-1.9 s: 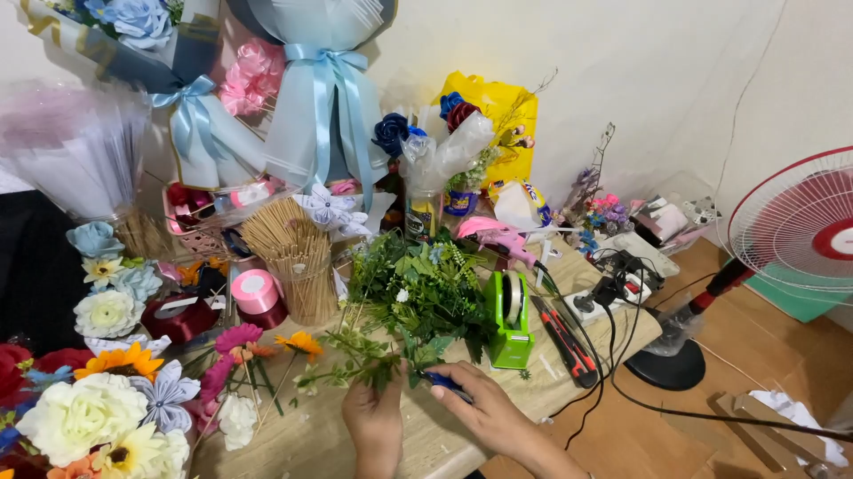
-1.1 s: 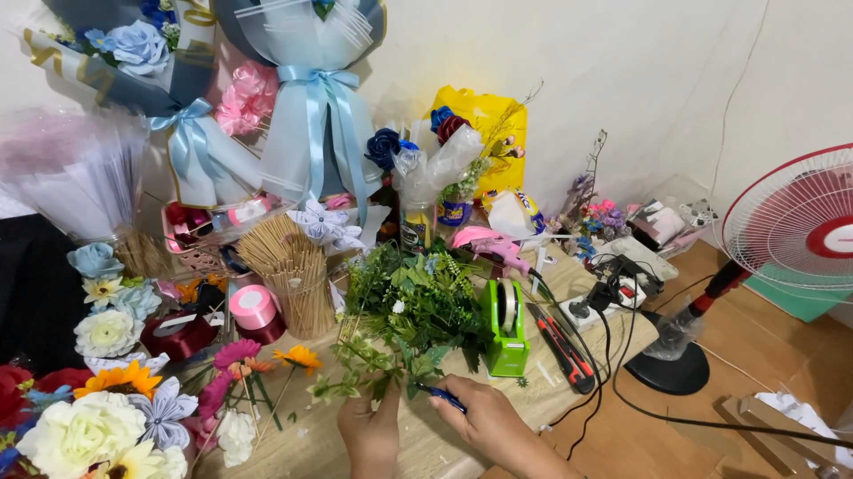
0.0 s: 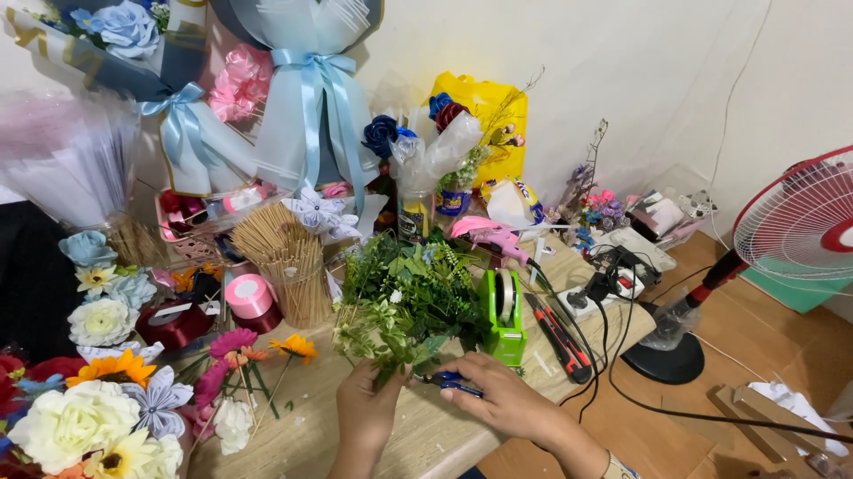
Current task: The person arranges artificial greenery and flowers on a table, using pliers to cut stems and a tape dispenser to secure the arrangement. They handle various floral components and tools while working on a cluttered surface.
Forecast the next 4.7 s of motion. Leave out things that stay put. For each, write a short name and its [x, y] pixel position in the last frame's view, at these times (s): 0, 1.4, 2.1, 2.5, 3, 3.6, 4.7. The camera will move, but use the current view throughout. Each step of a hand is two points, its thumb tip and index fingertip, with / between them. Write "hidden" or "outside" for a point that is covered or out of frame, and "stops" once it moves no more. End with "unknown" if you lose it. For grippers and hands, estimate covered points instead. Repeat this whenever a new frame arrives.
blue-handled cutting pliers: [450, 382] [454, 379] [452, 376] [453, 378] [454, 378] [451, 376] [481, 398]
left hand: [406, 366]/[411, 376] [406, 370]/[406, 361] [409, 371]/[408, 362] [406, 366]/[408, 358] [410, 369]/[410, 360] [412, 374]/[412, 361] [406, 371]/[405, 363]
right hand: [445, 393]/[434, 373] [447, 390]/[441, 360] [447, 385]/[440, 362] [449, 387]/[441, 361] [448, 388]/[441, 359] [445, 383]/[446, 358] [477, 406]/[474, 378]

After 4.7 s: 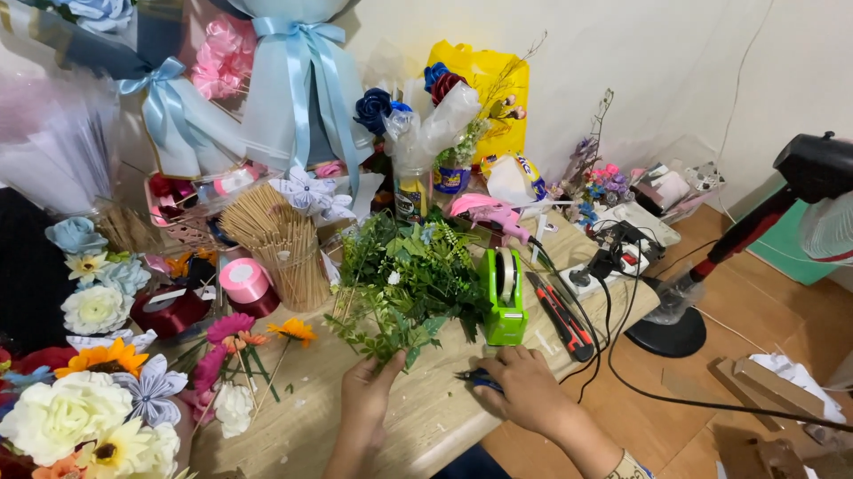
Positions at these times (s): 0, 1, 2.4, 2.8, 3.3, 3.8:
blue-handled cutting pliers: [480, 381] [456, 364] stops
left hand: [404, 354]/[402, 346] [407, 362]/[404, 366] [330, 395]/[328, 391] [330, 401]/[329, 397] stops
right hand: [476, 388]/[473, 360] [433, 362]/[431, 352] [418, 404]/[419, 406] [472, 334]/[453, 327] [450, 338]/[438, 327] [458, 343]/[444, 328]

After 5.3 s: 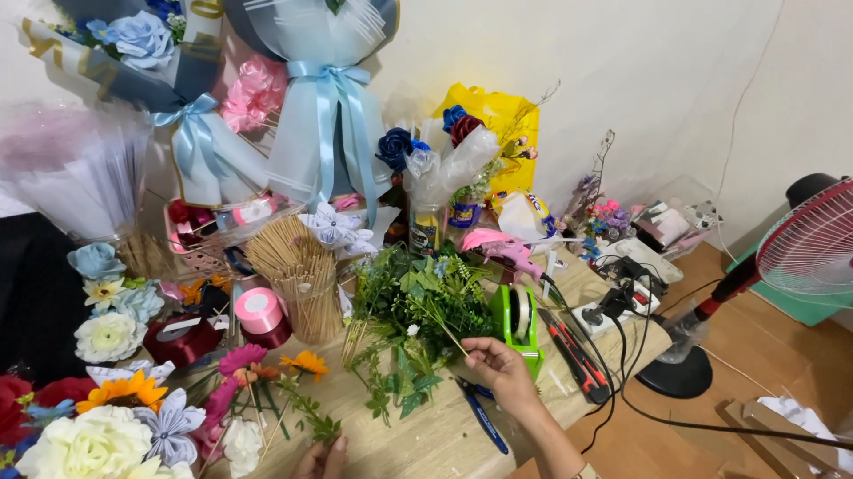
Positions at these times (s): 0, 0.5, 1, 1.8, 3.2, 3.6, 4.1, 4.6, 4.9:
blue-handled cutting pliers: [477, 403] [477, 403] [477, 403] [476, 394] [504, 388] [447, 448] [441, 446] [496, 414] [465, 421]
small light-green leaf sprig: [311, 411] [313, 412] [302, 413] hidden hidden [293, 404] stops
thin wooden skewer: hidden hidden hidden hidden [346, 323] [404, 426] [401, 431] [395, 435] [401, 437]
left hand: [345, 438]/[342, 433] [344, 442]/[340, 431] [331, 439]/[341, 440] [317, 303]/[312, 296] [303, 301]/[310, 296] [370, 371]/[377, 373] [404, 429]/[394, 397] [395, 428]/[375, 385] [404, 433]/[389, 384]
right hand: [469, 365]/[464, 347] [473, 358]/[466, 340] [451, 359]/[440, 348] [467, 412]/[474, 383] [510, 400]/[490, 367] [433, 477]/[428, 453] [423, 465]/[416, 426] [492, 399]/[458, 386] [457, 439]/[441, 419]

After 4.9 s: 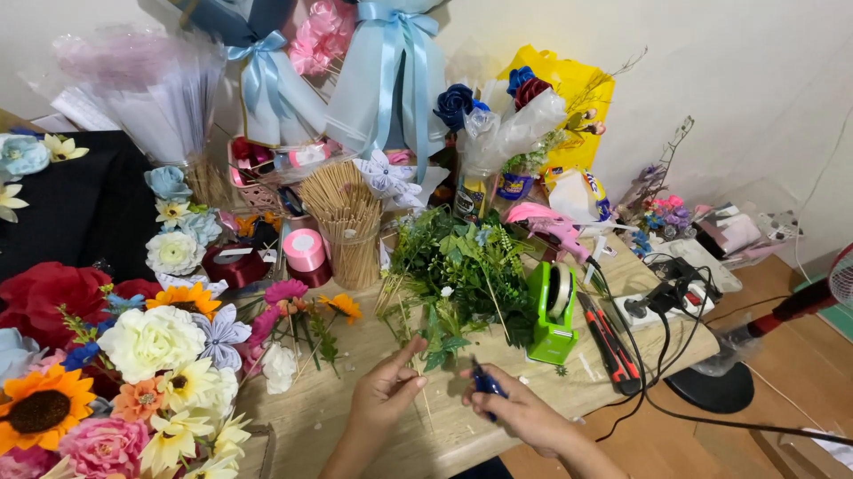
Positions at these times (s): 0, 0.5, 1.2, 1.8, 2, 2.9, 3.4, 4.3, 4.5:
blue-handled cutting pliers: [485, 383] [460, 390] [456, 393] [454, 401] [455, 403] [494, 378] [511, 375] stops
thin wooden skewer: [421, 386] [426, 384] [427, 387] [427, 393] [429, 397] [414, 392] [440, 380] [444, 394] [439, 394]
left hand: [424, 383]/[416, 335] [431, 398]/[427, 347] [436, 398]/[425, 349] [437, 406]/[428, 358] [438, 408]/[427, 359] [410, 422]/[420, 379] [408, 419]/[406, 377] [342, 363]/[331, 373] [328, 366]/[330, 371]
right hand: [475, 398]/[461, 377] [449, 404]/[443, 395] [440, 403]/[439, 399] [438, 405]/[439, 398] [440, 407]/[440, 404] [476, 381]/[482, 356] [445, 389]/[445, 392] [444, 408]/[437, 402] [442, 413]/[436, 397]

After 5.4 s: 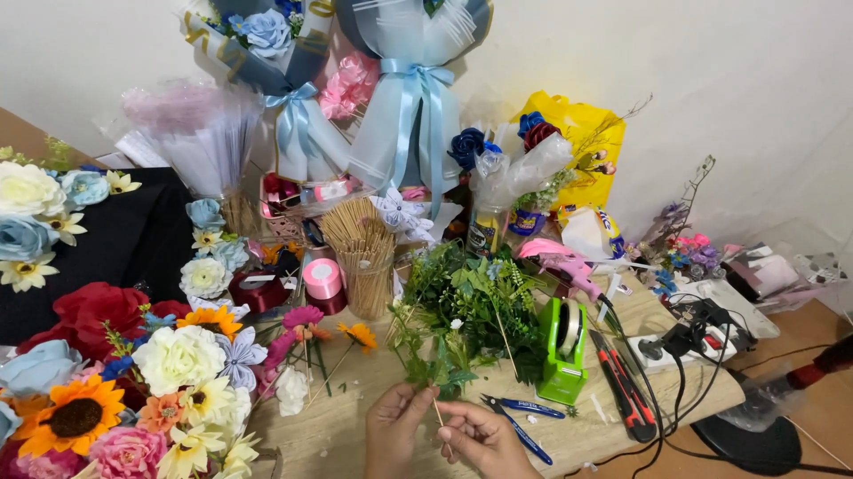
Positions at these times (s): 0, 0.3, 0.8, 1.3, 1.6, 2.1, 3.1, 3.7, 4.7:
small light-green leaf sprig: [414, 354] [412, 351] [440, 369] [447, 376] [428, 359] [423, 362] [447, 363] [453, 365] [473, 355]
thin wooden skewer: [441, 423] [441, 423] [450, 442] [450, 452] [435, 430] [449, 416] [453, 429] [451, 442] [480, 417]
left hand: [431, 392]/[431, 395] [430, 392]/[428, 388] [450, 427]/[435, 417] [451, 435]/[457, 435] [430, 393]/[433, 391] [442, 396]/[442, 392] [448, 401]/[454, 401] [457, 414]/[458, 416] [483, 398]/[487, 398]
right hand: [442, 434]/[435, 404] [440, 433]/[432, 404] [450, 425]/[452, 424] [450, 422]/[455, 427] [445, 422]/[429, 409] [450, 425]/[444, 405] [454, 429]/[442, 436] [457, 405]/[459, 404] [608, 362]/[604, 356]

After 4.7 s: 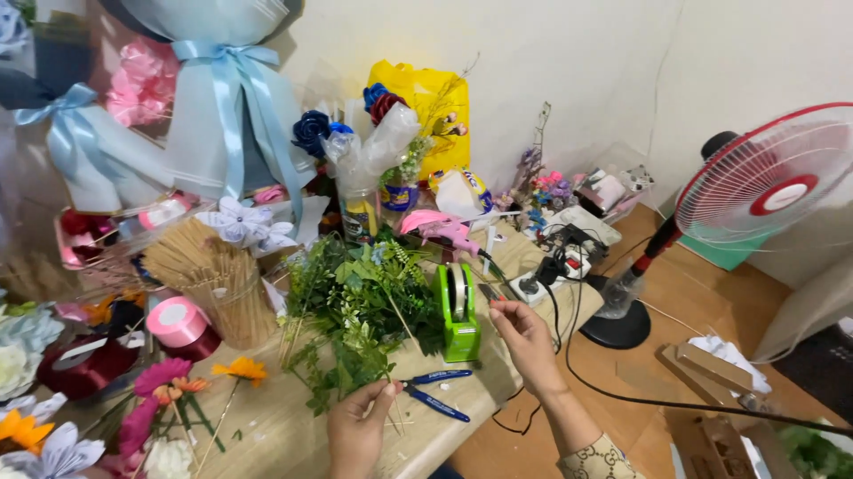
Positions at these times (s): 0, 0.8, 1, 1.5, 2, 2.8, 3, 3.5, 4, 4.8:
small light-green leaf sprig: [369, 349] [447, 311] [446, 309] [441, 310] [437, 312] [385, 329] [382, 333] [366, 340] [361, 347] [370, 347]
thin wooden skewer: [393, 406] [459, 364] [459, 366] [458, 359] [456, 371] [401, 390] [393, 397] [379, 410] [374, 425] [383, 431]
left hand: [391, 386]/[396, 384] [460, 348]/[463, 342] [460, 347]/[463, 342] [456, 346]/[461, 340] [453, 352]/[457, 345] [399, 369]/[397, 358] [394, 377]/[388, 366] [377, 393]/[375, 381] [376, 395]/[375, 386] [383, 405]/[356, 411]
right hand: [493, 312]/[489, 308] [468, 310]/[461, 319] [470, 310]/[464, 313] [476, 334]/[476, 346] [474, 342]/[477, 348] [466, 365]/[476, 372] [426, 383]/[434, 385] [385, 384]/[390, 382] [375, 387]/[387, 383] [377, 393]/[374, 401]

